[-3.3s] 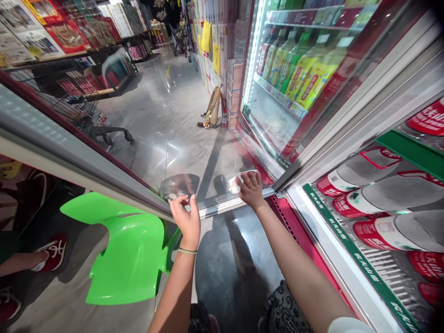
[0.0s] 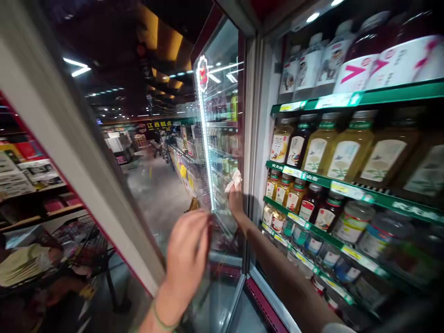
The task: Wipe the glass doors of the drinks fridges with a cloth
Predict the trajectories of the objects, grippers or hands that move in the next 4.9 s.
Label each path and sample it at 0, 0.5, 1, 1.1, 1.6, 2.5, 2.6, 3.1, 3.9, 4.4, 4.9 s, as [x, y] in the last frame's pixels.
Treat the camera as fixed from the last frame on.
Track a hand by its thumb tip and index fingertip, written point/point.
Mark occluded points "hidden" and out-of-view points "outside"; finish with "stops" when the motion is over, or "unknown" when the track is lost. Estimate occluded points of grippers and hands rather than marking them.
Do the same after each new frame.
white cloth: [234, 181] [356, 323] hidden hidden hidden hidden outside hidden outside outside outside
red-framed glass fridge door: [177, 185] [259, 229] [309, 208] [309, 209] [324, 197] stops
right hand: [225, 192]/[223, 178] [312, 302]/[302, 250] unknown

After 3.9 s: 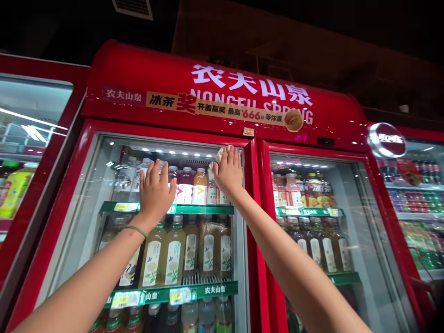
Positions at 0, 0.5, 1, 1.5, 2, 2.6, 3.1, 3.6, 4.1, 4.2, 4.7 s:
white cloth: [220, 164] [209, 165] [196, 166] [182, 162] [153, 155] [122, 152] [99, 155] [112, 168] [99, 176] [100, 181] [140, 171]
left hand: [175, 180]/[169, 162] [174, 180]/[169, 163] [167, 180]/[168, 166] [118, 191]/[122, 174] [108, 194]/[109, 182] [95, 224]/[101, 205] [80, 229]/[91, 221] [65, 238]/[78, 233] [63, 238]/[80, 237] [63, 239]/[79, 237] [65, 243]/[80, 239]
right hand: [216, 165]/[225, 149] [206, 168]/[210, 151] [194, 168]/[193, 151] [173, 163]/[176, 148] [153, 159]/[153, 144] [114, 157]/[113, 140] [100, 165]/[98, 148] [106, 177]/[99, 160] [109, 184]/[91, 171] [112, 188]/[93, 176] [140, 183]/[120, 164]

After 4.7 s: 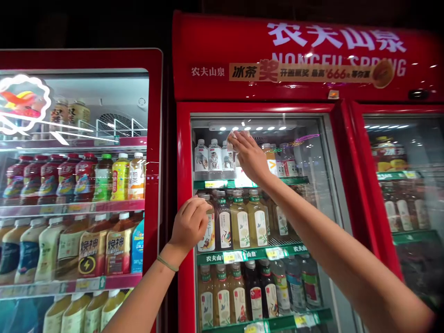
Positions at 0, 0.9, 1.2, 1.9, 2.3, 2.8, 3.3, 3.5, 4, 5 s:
white cloth: [237, 145] [254, 162] [292, 155] [323, 164] [314, 169] [325, 167] [320, 178] [332, 169] [314, 181] [297, 183]
left hand: [200, 211]/[213, 207] [204, 207]/[214, 198] [229, 196]/[237, 184] [272, 197]/[278, 181] stops
right hand: [236, 158]/[218, 141] [264, 165]/[253, 147] [291, 159]/[289, 138] [313, 169]/[324, 146] [309, 171]/[317, 149] [311, 181]/[322, 158] [312, 185]/[328, 162] [314, 182]/[333, 160] [307, 188]/[317, 164] [293, 190]/[298, 168]

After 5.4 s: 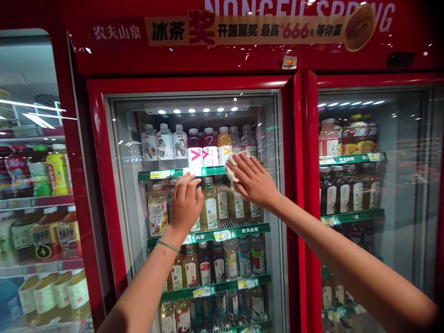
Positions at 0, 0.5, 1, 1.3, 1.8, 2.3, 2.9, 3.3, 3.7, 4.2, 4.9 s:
white cloth: [236, 167] [255, 160] [235, 146] [223, 161] [214, 151] [212, 146] [173, 158] [161, 162] [147, 170] [133, 150] [136, 169]
left hand: [198, 190]/[202, 180] [177, 196]/[183, 185] [141, 195]/[138, 184] [141, 196]/[139, 183] [144, 196]/[143, 184] [144, 198]/[145, 185] [144, 198]/[143, 186] [130, 198]/[136, 191] [110, 196]/[118, 189] [105, 196]/[108, 189] [101, 195]/[105, 190]
right hand: [235, 178]/[231, 156] [245, 171]/[244, 149] [226, 161]/[223, 136] [217, 172]/[206, 149] [205, 149]/[205, 125] [201, 148]/[202, 123] [174, 168]/[163, 147] [159, 174]/[143, 155] [147, 175]/[130, 153] [135, 167]/[115, 148] [140, 183]/[114, 166]

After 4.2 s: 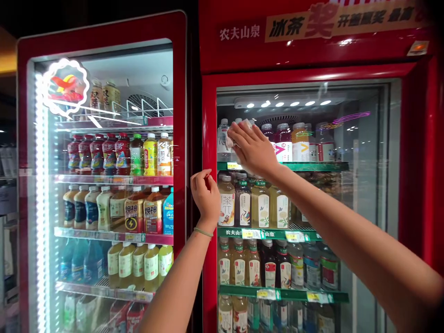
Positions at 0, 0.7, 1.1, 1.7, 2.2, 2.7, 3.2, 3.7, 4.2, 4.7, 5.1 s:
white cloth: [238, 137] [240, 155] [231, 175] [232, 179] [263, 163] [283, 170] [310, 171] [360, 173] [374, 182] [376, 215] [367, 230]
left hand: [208, 177]/[211, 172] [207, 176]/[210, 172] [204, 177]/[204, 171] [205, 180]/[210, 175] [216, 183]/[221, 176] [236, 189]/[246, 179] [240, 192]/[249, 175] [281, 198]/[278, 177] [309, 205]/[313, 188] [299, 224]/[306, 207] [294, 227]/[299, 211]
right hand: [233, 154]/[224, 134] [234, 169]/[225, 150] [235, 181]/[227, 164] [238, 185]/[228, 169] [251, 180]/[248, 160] [277, 182]/[276, 163] [303, 181]/[308, 160] [344, 187]/[353, 165] [360, 196]/[380, 174] [356, 228]/[370, 208] [353, 241]/[367, 220]

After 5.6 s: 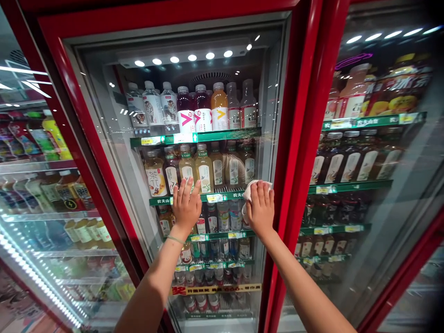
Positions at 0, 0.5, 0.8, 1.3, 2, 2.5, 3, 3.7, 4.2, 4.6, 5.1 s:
white cloth: [255, 194] [250, 196] [256, 191] [246, 171] [228, 170] [208, 176] [211, 173] [205, 178] [223, 167] [203, 176] [199, 148]
left hand: [197, 196]/[200, 182] [198, 201]/[199, 187] [199, 203]/[200, 189] [199, 203]/[201, 190] [172, 199]/[167, 187] [166, 199]/[163, 188] [167, 200]/[163, 189] [167, 200]/[163, 189] [166, 200]/[164, 190] [166, 201]/[164, 190] [158, 198]/[154, 188]
right hand: [245, 200]/[251, 185] [244, 204]/[250, 188] [245, 197]/[253, 182] [238, 184]/[244, 167] [221, 185]/[216, 169] [212, 185]/[202, 170] [215, 183]/[204, 170] [214, 183]/[200, 171] [219, 177]/[213, 161] [200, 185]/[190, 170] [194, 167]/[186, 148]

